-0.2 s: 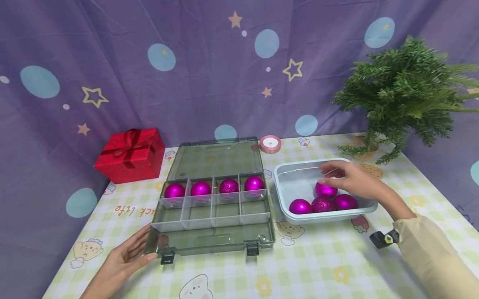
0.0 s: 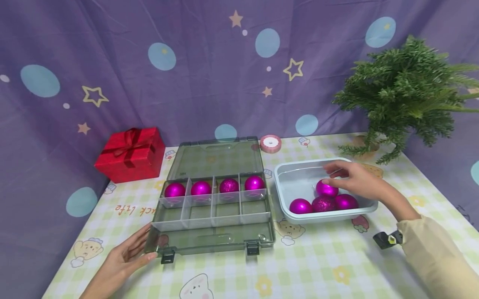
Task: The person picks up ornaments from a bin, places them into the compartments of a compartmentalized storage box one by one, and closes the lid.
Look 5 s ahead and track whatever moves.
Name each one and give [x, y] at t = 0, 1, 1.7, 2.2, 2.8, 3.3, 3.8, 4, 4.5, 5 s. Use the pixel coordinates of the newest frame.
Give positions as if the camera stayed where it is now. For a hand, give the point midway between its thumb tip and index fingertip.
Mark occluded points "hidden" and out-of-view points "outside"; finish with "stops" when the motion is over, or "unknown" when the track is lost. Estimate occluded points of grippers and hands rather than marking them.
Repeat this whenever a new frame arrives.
shiny magenta ball ornament: [326, 189] [323, 188] [319, 184] [312, 180] [302, 176] [288, 175] [273, 178] [268, 181] [262, 186] [259, 187]
right hand: [319, 176] [316, 186] [313, 183] [307, 177] [298, 174] [284, 173] [269, 176] [264, 179] [256, 183] [252, 185]

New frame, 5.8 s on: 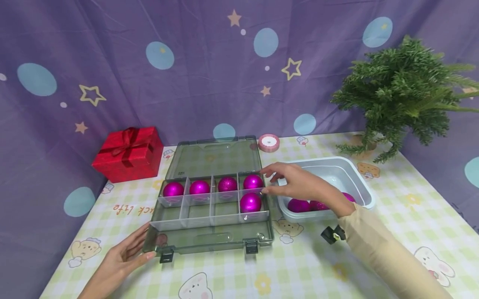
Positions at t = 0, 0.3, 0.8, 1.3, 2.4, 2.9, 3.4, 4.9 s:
shiny magenta ball ornament: [298, 206] [298, 206] [298, 206] [298, 206] [297, 203] [299, 195] [298, 186] [257, 179]
right hand: [256, 182] [266, 179] [287, 180] [298, 188] [289, 204] [294, 192] [293, 182] [252, 176]

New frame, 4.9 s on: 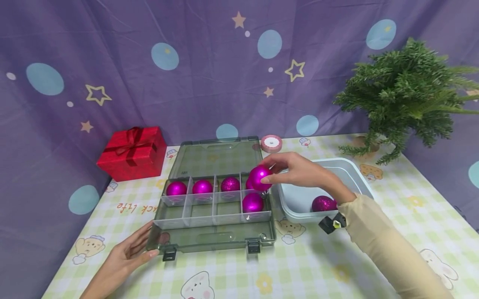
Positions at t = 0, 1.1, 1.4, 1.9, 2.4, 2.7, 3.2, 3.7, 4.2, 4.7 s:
shiny magenta ball ornament: [260, 179] [229, 182] [227, 188] [231, 205] stops
right hand: [255, 176] [223, 181] [221, 186] [219, 190] [231, 187] [242, 184] [271, 176] [291, 178] [311, 182] [316, 187]

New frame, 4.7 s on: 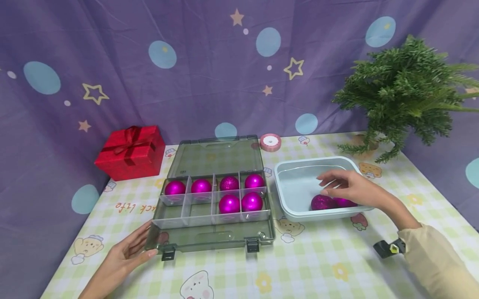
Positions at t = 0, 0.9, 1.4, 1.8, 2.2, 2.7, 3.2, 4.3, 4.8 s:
glittery magenta ball ornament: [322, 203] [320, 201] [319, 201] [315, 194] [308, 186] [300, 178] [287, 174] [247, 182] [229, 186]
right hand: [315, 186] [314, 198] [311, 199] [309, 189] [303, 182] [295, 174] [283, 169] [240, 179] [223, 183]

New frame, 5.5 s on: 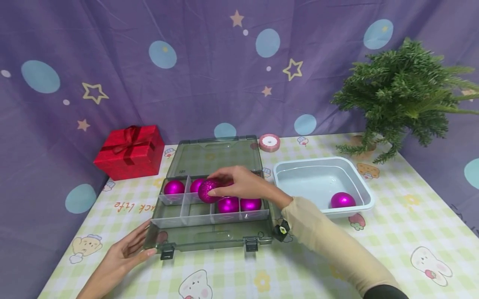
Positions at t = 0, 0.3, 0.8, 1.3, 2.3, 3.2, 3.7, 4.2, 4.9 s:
glittery magenta ball ornament: [210, 191] [205, 193] [198, 193] [199, 206] stops
right hand: [203, 187] [198, 188] [190, 188] [189, 189] [236, 180] [307, 178] [324, 183] [330, 189] [329, 197]

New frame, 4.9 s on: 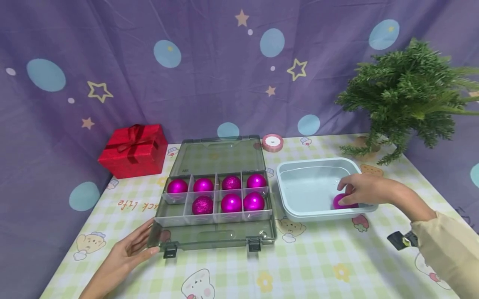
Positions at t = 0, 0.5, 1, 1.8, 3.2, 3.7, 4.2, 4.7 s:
matte magenta ball ornament: [344, 201] [343, 199] [325, 188] [295, 179] [232, 181] [211, 184] [196, 190] [179, 193]
right hand: [333, 198] [332, 202] [317, 184] [290, 176] [226, 178] [205, 181] [187, 186] [173, 188]

